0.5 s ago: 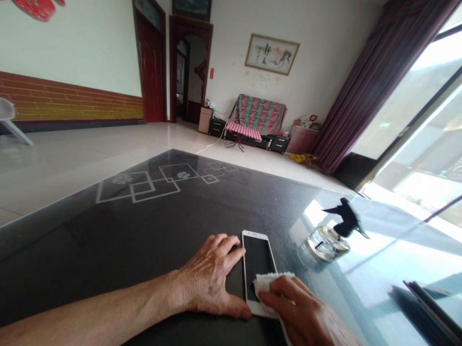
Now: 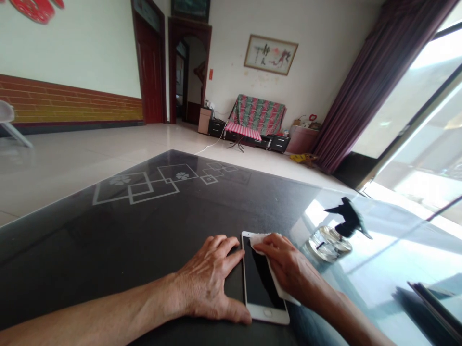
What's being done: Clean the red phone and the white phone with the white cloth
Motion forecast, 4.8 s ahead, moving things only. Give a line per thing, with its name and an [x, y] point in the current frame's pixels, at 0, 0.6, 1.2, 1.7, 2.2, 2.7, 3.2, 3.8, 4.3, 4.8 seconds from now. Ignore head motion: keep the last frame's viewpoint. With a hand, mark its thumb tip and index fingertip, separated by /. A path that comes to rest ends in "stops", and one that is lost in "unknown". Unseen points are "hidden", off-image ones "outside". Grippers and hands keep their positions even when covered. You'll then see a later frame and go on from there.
white cloth: [270, 259] [252, 232] [266, 233] [272, 233] [277, 234] [277, 240] [272, 249] [270, 245] [277, 267] [273, 256]
white smartphone: [263, 276] [263, 275] [263, 275] [262, 274] [263, 275] [262, 276] [253, 257] [251, 250] stops
left hand: [251, 324]/[248, 253] [249, 322]/[248, 254] [252, 325]/[248, 252] [253, 326]/[248, 251] [249, 327]/[246, 252] [243, 323]/[243, 253] [232, 288]/[245, 249] [241, 283]/[242, 246] [235, 277]/[243, 247] [235, 278]/[244, 249]
right hand: [271, 254]/[252, 249] [257, 237]/[240, 231] [270, 239]/[255, 232] [277, 245]/[263, 235] [279, 248]/[268, 243] [278, 253]/[273, 256] [274, 260]/[268, 264] [272, 254]/[262, 255] [283, 278]/[272, 284] [272, 265]/[261, 271]

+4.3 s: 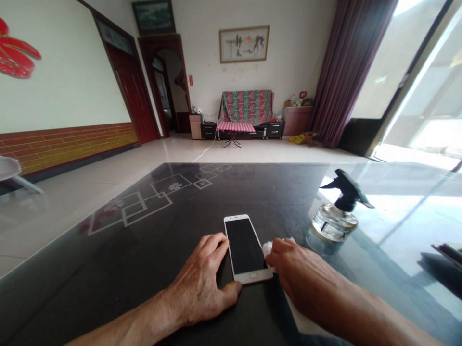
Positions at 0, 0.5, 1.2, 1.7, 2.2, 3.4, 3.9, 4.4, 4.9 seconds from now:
white cloth: [278, 259] [273, 249] [263, 230] [261, 226] [259, 227] [251, 251] [240, 240] [242, 249] [241, 236]
left hand: [234, 280]/[239, 247] [233, 282]/[239, 248] [234, 282]/[238, 247] [233, 283]/[237, 246] [234, 281]/[239, 246] [235, 281]/[237, 254] [234, 282]/[235, 257] [236, 284]/[232, 248] [234, 283]/[225, 230]
right hand: [286, 271]/[276, 279] [273, 259]/[264, 268] [263, 230]/[257, 239] [257, 224]/[252, 229] [252, 215]/[249, 224] [238, 237]/[233, 245] [236, 231]/[227, 236] [249, 262]/[241, 274] [237, 225]/[228, 228]

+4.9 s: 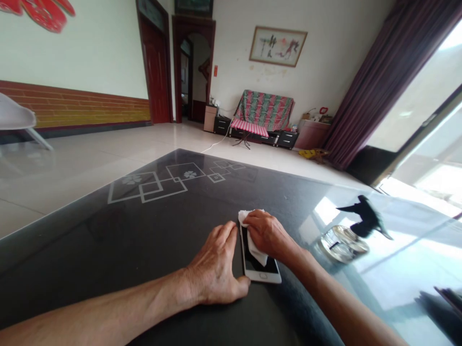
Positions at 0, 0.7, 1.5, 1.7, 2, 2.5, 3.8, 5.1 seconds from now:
white cloth: [254, 238] [252, 247] [252, 252] [252, 257] [252, 260] [265, 260] [261, 226] [265, 238]
left hand: [245, 280]/[241, 229] [240, 281]/[239, 231] [239, 280]/[241, 234] [238, 282]/[243, 236] [235, 283]/[244, 242] [234, 283]/[247, 243] [243, 276]/[246, 243] [242, 276]/[246, 243]
right hand: [251, 227]/[242, 228] [260, 261]/[242, 256] [264, 272]/[244, 271] [267, 279]/[247, 278] [272, 286]/[248, 283] [285, 281]/[265, 281] [266, 238]/[253, 238] [273, 253]/[258, 249]

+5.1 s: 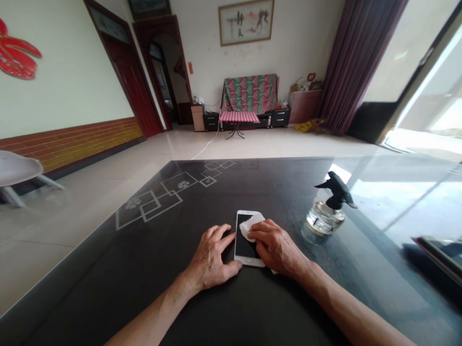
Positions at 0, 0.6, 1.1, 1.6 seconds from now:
white cloth: [251, 228] [252, 248] stops
right hand: [259, 239]/[246, 239] [262, 258]/[249, 262] [264, 264]/[249, 266] [264, 261]/[250, 265]

